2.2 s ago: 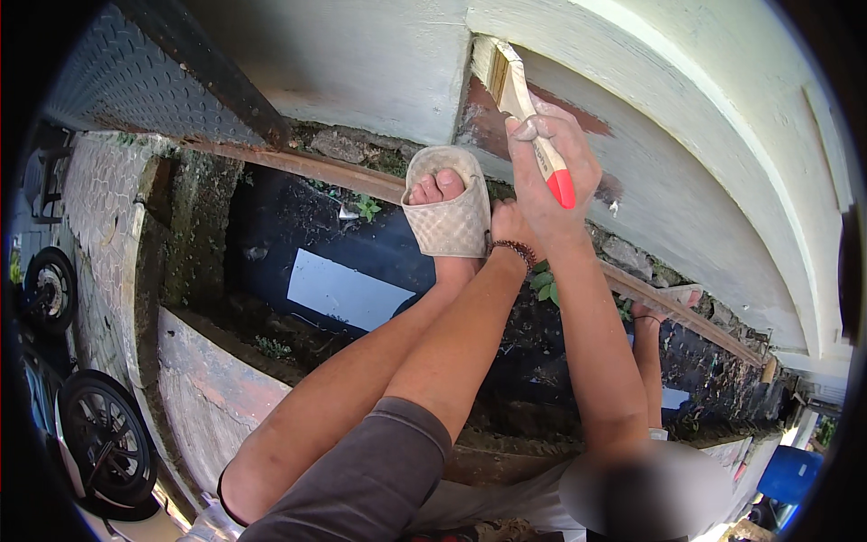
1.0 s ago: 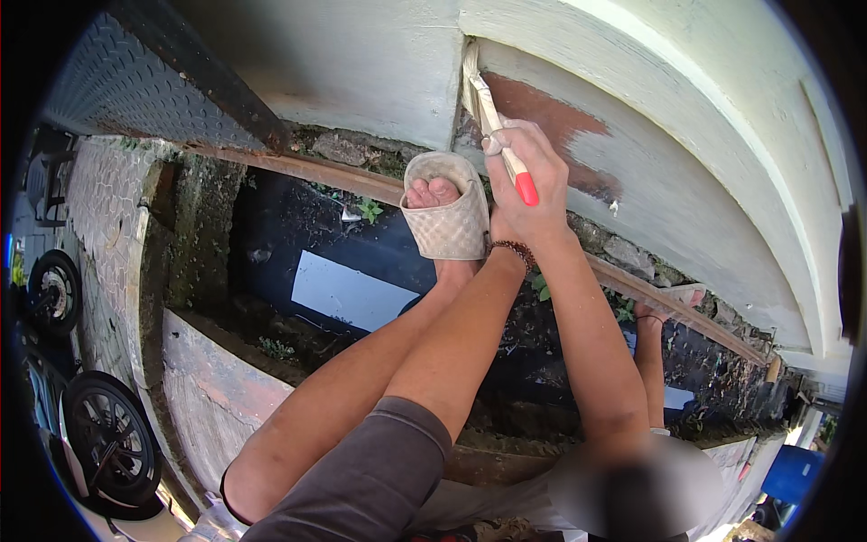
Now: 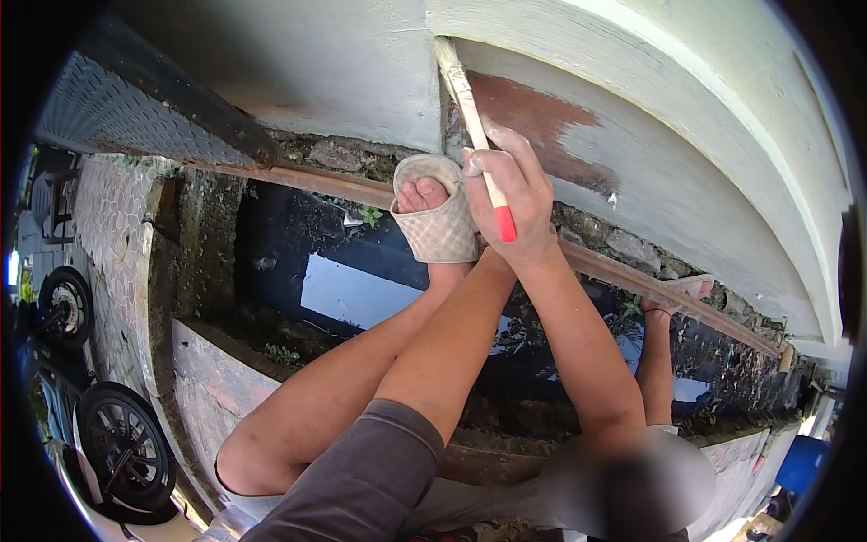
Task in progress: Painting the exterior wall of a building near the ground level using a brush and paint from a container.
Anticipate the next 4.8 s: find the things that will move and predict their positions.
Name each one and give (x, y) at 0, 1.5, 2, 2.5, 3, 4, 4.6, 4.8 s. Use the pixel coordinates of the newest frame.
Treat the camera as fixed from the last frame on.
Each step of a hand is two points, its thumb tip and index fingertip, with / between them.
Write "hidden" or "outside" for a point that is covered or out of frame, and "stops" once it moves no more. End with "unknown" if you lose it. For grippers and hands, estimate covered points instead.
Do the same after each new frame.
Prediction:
wooden paintbrush with red tip: (474, 129) (484, 147) (534, 176) (505, 173) (474, 181) (493, 140) (511, 133) (491, 131)
left hand: (501, 204)/(477, 188) (539, 223)/(521, 211) (528, 222)/(513, 207) (449, 205)/(435, 179) (448, 205)/(439, 190) (486, 210)/(448, 193) stops
right hand: (481, 155)/(491, 153) (490, 172)/(497, 162) (535, 203)/(544, 194) (503, 200)/(513, 191) (481, 202)/(485, 192) (493, 170)/(505, 165) (506, 154)/(519, 153) (495, 159)/(510, 154)

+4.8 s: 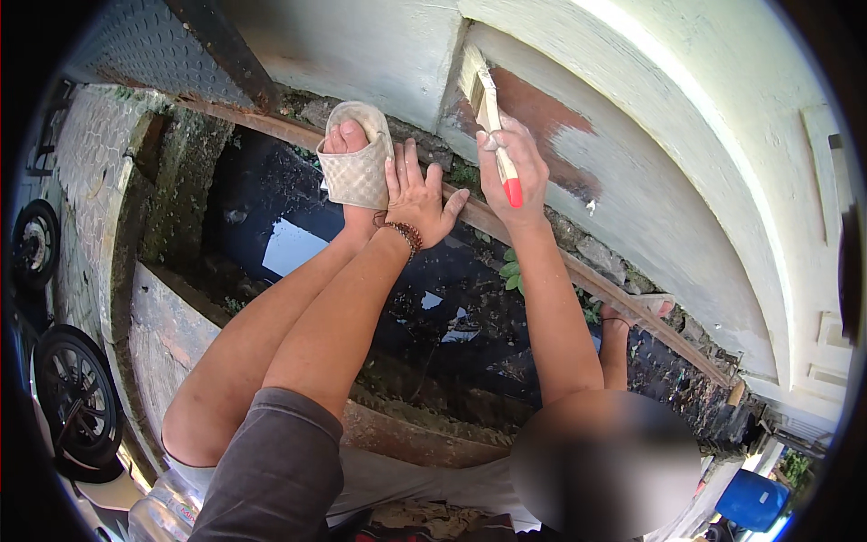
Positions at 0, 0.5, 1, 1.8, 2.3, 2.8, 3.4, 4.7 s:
wooden paintbrush with red tip: (490, 119) (601, 165) (685, 248) (699, 299) (683, 249) (575, 187) (669, 264) outside
left hand: (466, 194)/(430, 172) (469, 194)/(437, 171) (458, 189)/(427, 163) (452, 185)/(420, 159) (435, 178)/(406, 154) (418, 174)/(387, 145) (419, 168)/(390, 142) (501, 346)/(500, 328)
right hand: (489, 146)/(504, 144) (579, 161)/(588, 161) (660, 240)/(670, 246) (685, 289)/(691, 294) (671, 250)/(681, 253) (562, 217)/(574, 214) (646, 267)/(656, 271) outside

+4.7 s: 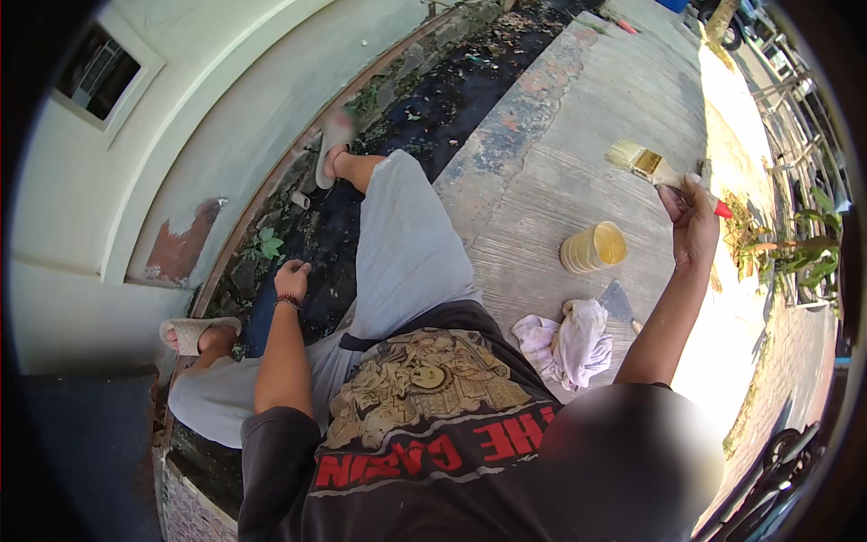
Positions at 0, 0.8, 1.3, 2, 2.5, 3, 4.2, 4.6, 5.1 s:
wooden paintbrush with red tip: (665, 175) (665, 199) (689, 181) (668, 224) (639, 230) (667, 234) (516, 69) (252, 70) (217, 195)
cream plastic paint cup: (593, 248) (593, 248) (593, 248) (593, 248) (593, 248) (593, 248) (494, 131) (254, 207) (241, 257)
left hand: (307, 265)/(301, 263) (329, 252)/(323, 248) (340, 238)/(335, 236) (324, 263)/(317, 264) (317, 260)/(313, 259) (579, 244)/(577, 189) (516, 198)/(467, 110) (299, 239)/(234, 206) (270, 276)/(222, 262)
right hand: (691, 180)/(684, 175) (693, 195)/(681, 199) (725, 187)/(713, 184) (682, 214)/(680, 217) (654, 213)/(651, 222) (683, 232)/(676, 235) (563, 94)/(523, 84) (284, 14)/(260, 43) (190, 148)/(211, 163)

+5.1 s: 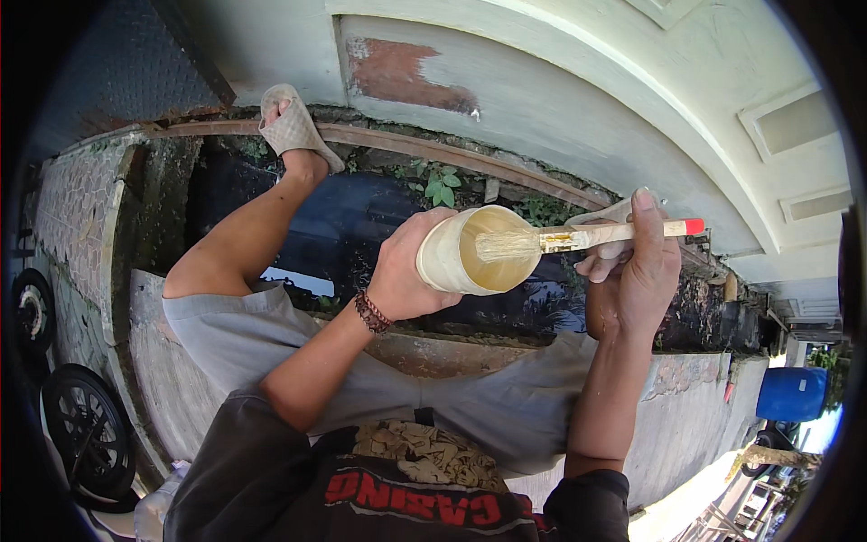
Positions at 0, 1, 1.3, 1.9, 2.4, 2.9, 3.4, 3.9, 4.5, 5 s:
wooden paintbrush with red tip: (583, 238) (487, 254) (486, 241) (467, 260) (446, 271) (489, 254) (493, 259) (441, 307) (451, 285) (418, 324)
cream plastic paint cup: (478, 251) (449, 251) (443, 244) (441, 247) (439, 231) (443, 250) (448, 255) (406, 250) (385, 263) (402, 259)
left hand: (461, 287)/(457, 214) (465, 269)/(426, 207) (459, 266)/(416, 201) (461, 279)/(417, 199) (445, 287)/(419, 197) (438, 290)/(423, 211) (438, 301)/(430, 217) (424, 311)/(420, 224) (403, 312)/(393, 223) (407, 312)/(395, 219)
right hand: (647, 193)/(620, 217) (458, 252)/(499, 241) (456, 243)/(499, 226) (469, 285)/(468, 245) (471, 340)/(441, 299) (506, 246)/(515, 216) (517, 255)/(522, 228) (433, 361)/(420, 354) (441, 279)/(455, 259) (430, 356)/(409, 349)

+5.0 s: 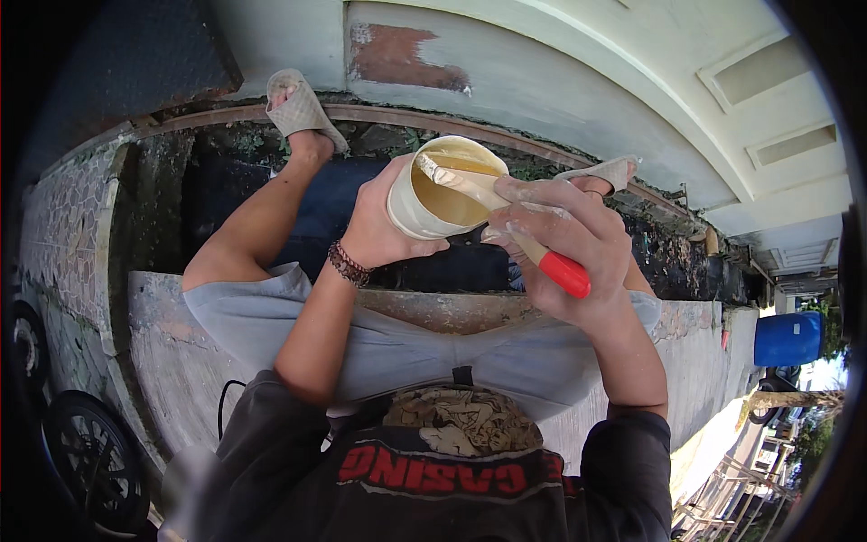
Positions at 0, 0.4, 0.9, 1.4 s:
wooden paintbrush with red tip: (499, 203) (488, 154) (506, 87) (466, 103)
cream plastic paint cup: (444, 188) (406, 181) (376, 152) (343, 147)
left hand: (448, 242)/(432, 158) (413, 235)/(388, 149) (389, 200)/(343, 136) (374, 183)/(329, 129)
right hand: (503, 242)/(500, 217) (524, 147)/(533, 120) (544, 99)/(525, 93) (497, 123)/(486, 116)

